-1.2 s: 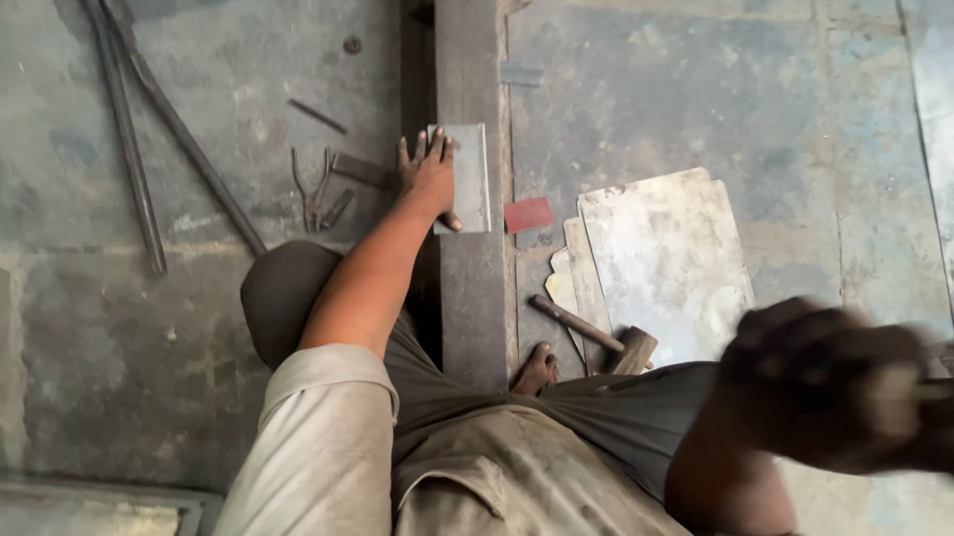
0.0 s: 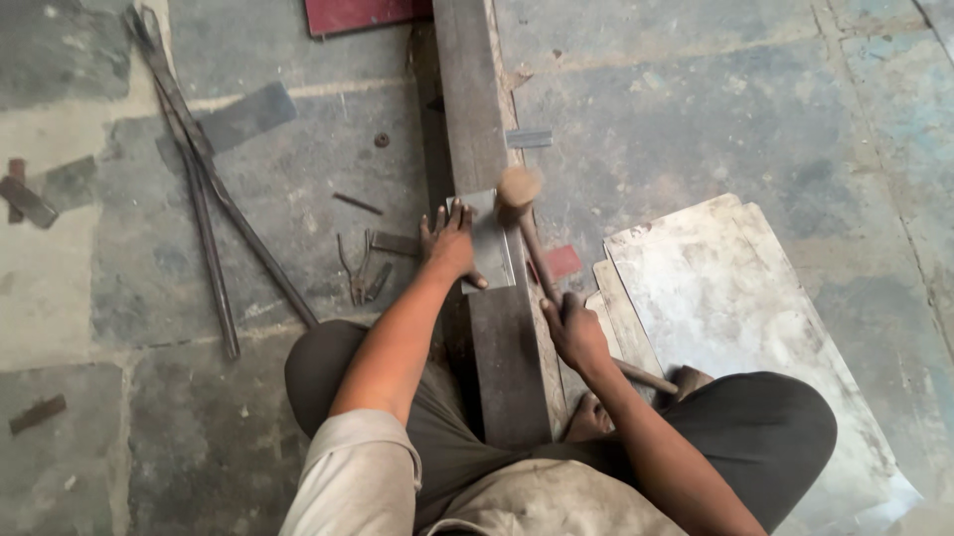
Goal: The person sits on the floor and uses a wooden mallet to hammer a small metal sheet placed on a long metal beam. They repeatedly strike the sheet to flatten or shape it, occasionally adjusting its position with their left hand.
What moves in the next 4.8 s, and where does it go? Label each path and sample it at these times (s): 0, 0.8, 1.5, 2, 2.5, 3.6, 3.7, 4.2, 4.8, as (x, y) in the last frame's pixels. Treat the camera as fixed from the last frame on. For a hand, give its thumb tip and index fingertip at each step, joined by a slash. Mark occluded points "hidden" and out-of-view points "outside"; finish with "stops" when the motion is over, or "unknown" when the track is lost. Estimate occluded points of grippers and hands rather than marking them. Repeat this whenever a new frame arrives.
wooden mallet with cylindrical head: (525, 220) (577, 212) (560, 341) (639, 262) (573, 259) (814, 216) (647, 163) (745, 229) (828, 195)
small silver metal sheet: (484, 241) (480, 237) (493, 200) (494, 240) (507, 233) stops
left hand: (484, 290)/(466, 202) (492, 272)/(450, 194) (472, 203)/(472, 193) (489, 233)/(473, 203) (504, 213)/(484, 180) (497, 216)/(484, 188) stops
right hand: (547, 296)/(567, 296) (545, 297)/(551, 287) (504, 357)/(512, 359) (597, 320)/(612, 321) (563, 327)/(572, 333) (696, 194)/(709, 189) (577, 229)/(586, 224) (835, 219)/(815, 228) (702, 252)/(715, 258)

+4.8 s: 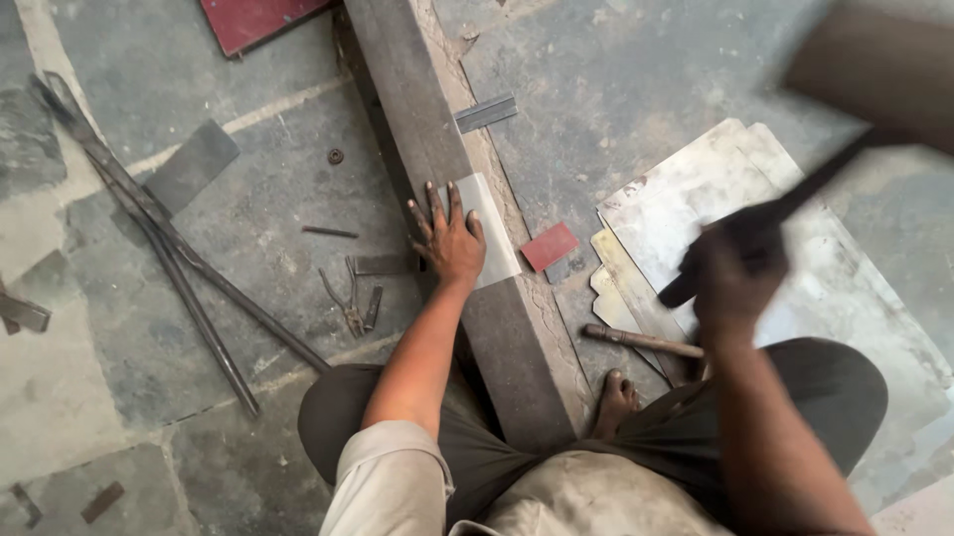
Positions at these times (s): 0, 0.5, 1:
wooden mallet with cylindrical head: (857, 134) (558, 247) (869, 171)
right hand: (708, 227)/(726, 232) (574, 323)/(582, 318) outside/(917, 162)

